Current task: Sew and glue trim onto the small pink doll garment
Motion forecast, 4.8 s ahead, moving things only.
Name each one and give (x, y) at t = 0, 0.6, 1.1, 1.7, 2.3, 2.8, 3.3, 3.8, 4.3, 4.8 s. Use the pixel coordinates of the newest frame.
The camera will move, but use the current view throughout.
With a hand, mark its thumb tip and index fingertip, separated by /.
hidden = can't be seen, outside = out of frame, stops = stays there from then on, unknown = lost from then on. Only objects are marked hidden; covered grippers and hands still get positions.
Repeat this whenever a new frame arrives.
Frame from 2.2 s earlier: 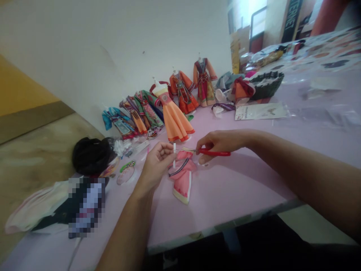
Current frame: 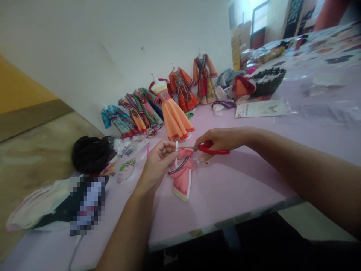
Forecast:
small white strip: (177, 147) (176, 146) (174, 149) (129, 165) (134, 165) (135, 165) (133, 165) (133, 165) (132, 166) hidden
left hand: (181, 153)/(176, 148) (181, 153)/(175, 147) (181, 154)/(175, 146) (133, 162)/(127, 161) (137, 167)/(132, 164) (137, 169)/(133, 164) (135, 168)/(131, 165) (137, 169)/(133, 164) (138, 170)/(133, 163) (138, 165)/(132, 163)
right hand: (200, 163)/(199, 157) (199, 165)/(196, 157) (195, 159)/(195, 150) stops

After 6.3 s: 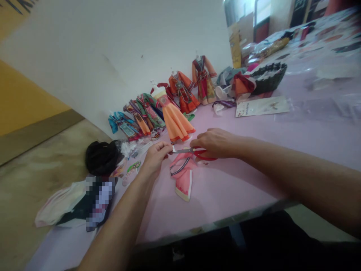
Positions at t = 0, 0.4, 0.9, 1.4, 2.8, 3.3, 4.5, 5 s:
small white strip: (173, 149) (165, 144) (169, 143) (170, 144) (168, 145) (168, 144) (167, 148) (172, 151)
left hand: (174, 148)/(171, 150) (164, 144)/(162, 146) (172, 149)/(166, 145) (175, 150)/(168, 145) (172, 152)/(165, 147) (171, 151)/(165, 147) (171, 154)/(164, 149) (171, 156)/(171, 151)
right hand: (197, 153)/(199, 152) (195, 159)/(193, 145) (197, 158)/(192, 147) (197, 158)/(192, 148) (194, 153)/(187, 142) stops

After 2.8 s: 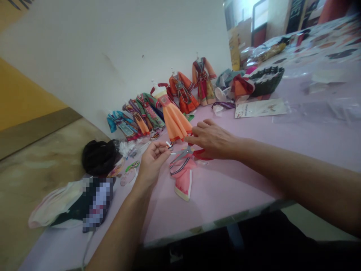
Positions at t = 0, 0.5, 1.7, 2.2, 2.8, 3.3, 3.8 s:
red-handled scissors: (195, 154) (195, 153) (194, 154) (194, 156) (211, 132) (222, 135) (222, 135)
small white strip: (169, 145) (168, 144) (167, 147) (173, 150) (167, 148) (170, 150) (177, 152)
left hand: (172, 152)/(166, 146) (171, 151)/(165, 146) (171, 154)/(164, 149) (171, 156)/(171, 151) (171, 154)/(165, 149) (175, 154)/(170, 151) (180, 156)/(176, 154)
right hand: (194, 153)/(187, 142) (193, 154)/(186, 143) (194, 156)/(186, 144) (194, 156)/(185, 144) (212, 139)/(212, 125) (187, 153)/(187, 148) (180, 157)/(187, 157)

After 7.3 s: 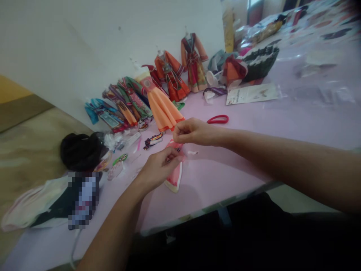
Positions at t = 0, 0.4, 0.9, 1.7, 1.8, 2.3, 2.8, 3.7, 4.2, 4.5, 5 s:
small pink doll garment: (175, 168) (172, 170) (167, 167) (175, 167) (176, 167) (177, 163) (177, 170) (176, 170) stops
small white strip: (173, 142) (174, 142) (172, 150) (167, 142) (168, 142) (166, 143) (166, 149) (170, 157) (172, 159) stops
left hand: (182, 156)/(181, 160) (182, 164)/(178, 166) (170, 161)/(168, 164) (170, 159)/(172, 163) (172, 160)/(174, 163) (169, 152)/(165, 143) (178, 163)/(177, 165) (175, 157)/(174, 160) (173, 152)/(168, 165) stops
right hand: (176, 142)/(179, 141) (178, 142)/(181, 143) (175, 150)/(179, 149) (171, 143)/(174, 143) (171, 141)/(175, 142) (170, 142)/(173, 143) (168, 148)/(172, 149) (173, 156)/(179, 156) (173, 159)/(180, 158) (173, 161)/(180, 159) (176, 160)/(181, 159)

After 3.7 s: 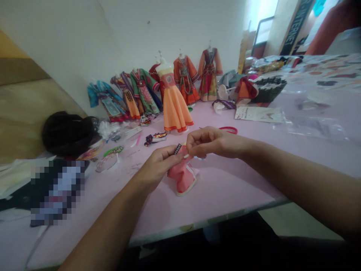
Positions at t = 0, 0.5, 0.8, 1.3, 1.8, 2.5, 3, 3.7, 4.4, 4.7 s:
small white strip: (186, 156) (187, 159) (188, 159) (187, 157) (187, 154) (190, 148) (187, 158) (188, 157) (189, 160) (189, 161)
left hand: (190, 156)/(185, 161) (188, 151)/(178, 165) (189, 152)/(180, 166) (188, 153)/(181, 165) (184, 147)/(180, 157) (191, 162)/(186, 161) (192, 163)/(187, 161) (192, 160)/(188, 163) (192, 162)/(189, 165) (193, 163)/(188, 168)
right hand: (191, 155)/(195, 157) (189, 158)/(194, 159) (188, 161)/(195, 160) (190, 160)/(194, 160) (187, 154)/(191, 154) (191, 145)/(196, 147) (187, 157)/(193, 157) (188, 156)/(195, 156) (189, 159)/(196, 159) (189, 159)/(196, 159)

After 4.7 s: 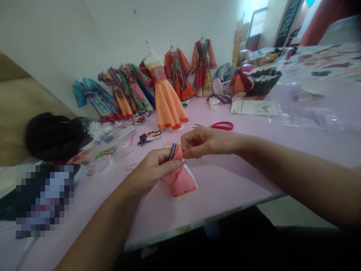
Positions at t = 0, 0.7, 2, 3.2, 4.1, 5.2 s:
left hand: (187, 162)/(183, 167) (186, 161)/(180, 169) (186, 159)/(178, 169) (188, 162)/(181, 170) (185, 159)/(185, 160) (186, 155)/(179, 162)
right hand: (183, 158)/(190, 157) (183, 161)/(191, 158) (182, 163)/(191, 160) (183, 162)/(192, 159) (179, 151)/(185, 154) (181, 155)/(188, 157)

